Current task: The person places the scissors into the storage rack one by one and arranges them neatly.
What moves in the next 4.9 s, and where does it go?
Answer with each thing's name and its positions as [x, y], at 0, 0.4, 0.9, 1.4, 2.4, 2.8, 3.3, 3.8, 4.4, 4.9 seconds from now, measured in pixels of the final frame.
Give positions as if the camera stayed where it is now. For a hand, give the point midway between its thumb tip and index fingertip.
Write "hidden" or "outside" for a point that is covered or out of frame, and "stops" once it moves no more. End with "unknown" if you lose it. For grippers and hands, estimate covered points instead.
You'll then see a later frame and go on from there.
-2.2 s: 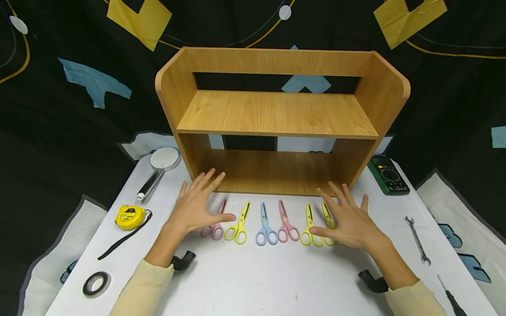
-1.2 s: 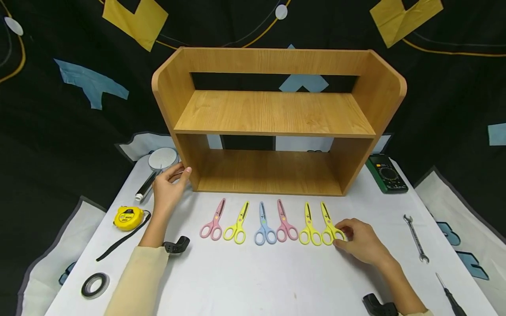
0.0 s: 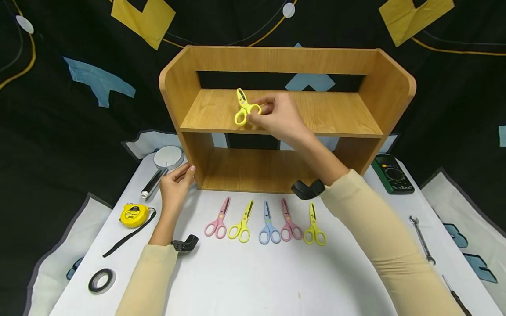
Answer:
yellow craft scissors: [245, 108] [215, 110] [210, 110] stops
yellow craft scissors: [314, 226] [314, 226] [314, 226] [314, 226] [314, 226] [314, 226] [319, 223] [298, 160] [244, 112] [237, 111]
right hand: [244, 112] [212, 111] [206, 116] [254, 131] [315, 229] [313, 237] [318, 227] [303, 171] [244, 110] [236, 118]

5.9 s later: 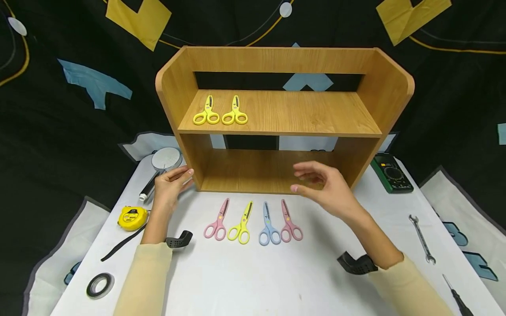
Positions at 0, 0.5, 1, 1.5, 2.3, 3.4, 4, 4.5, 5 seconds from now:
pink craft scissors: [289, 222] [289, 222] [288, 223] [293, 223] [287, 133] [260, 113] stops
right hand: [286, 178] [292, 224] [287, 231] [292, 226] [289, 142] [258, 120] [284, 157] [279, 224] [269, 235]

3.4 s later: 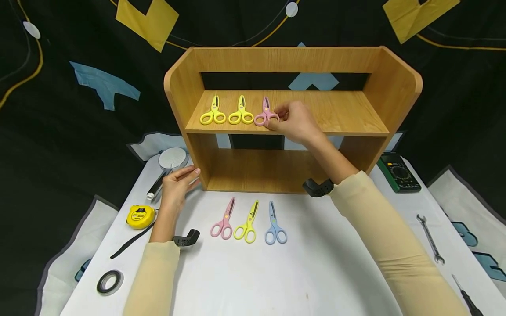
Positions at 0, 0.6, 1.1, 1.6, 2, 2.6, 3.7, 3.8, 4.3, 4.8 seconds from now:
blue craft scissors: [274, 225] [274, 225] [274, 225] [274, 225] [274, 225] [279, 226] [294, 111] stops
right hand: [264, 119] [290, 156] [285, 223] [275, 234] [273, 234] [279, 231] [295, 114] [294, 113] [292, 119] [299, 137]

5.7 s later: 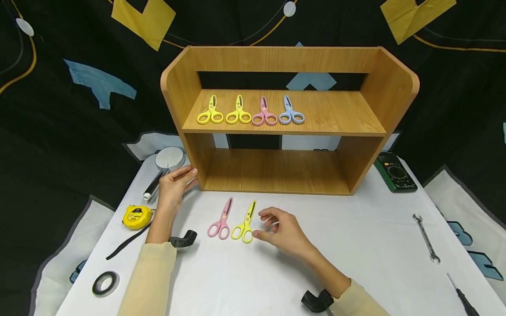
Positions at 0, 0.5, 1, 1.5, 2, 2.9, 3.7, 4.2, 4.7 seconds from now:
yellow craft scissors: [246, 224] [246, 223] [247, 223] [254, 219] [284, 193] [319, 112] stops
right hand: [250, 224] [241, 232] [240, 235] [253, 223] [285, 202] [319, 113] [303, 148] [242, 212] [219, 226]

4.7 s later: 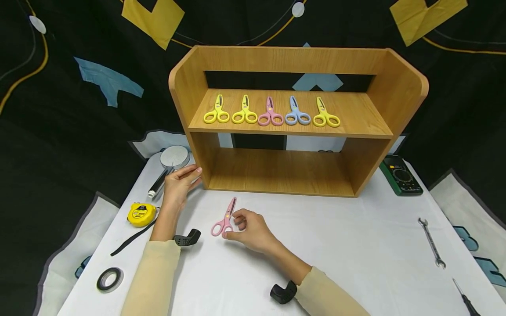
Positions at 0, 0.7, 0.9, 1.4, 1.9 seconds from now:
pink craft scissors: [226, 219] [226, 219] [229, 219] [244, 213] [324, 139]
right hand: [223, 226] [222, 230] [226, 228] [246, 218] [327, 150]

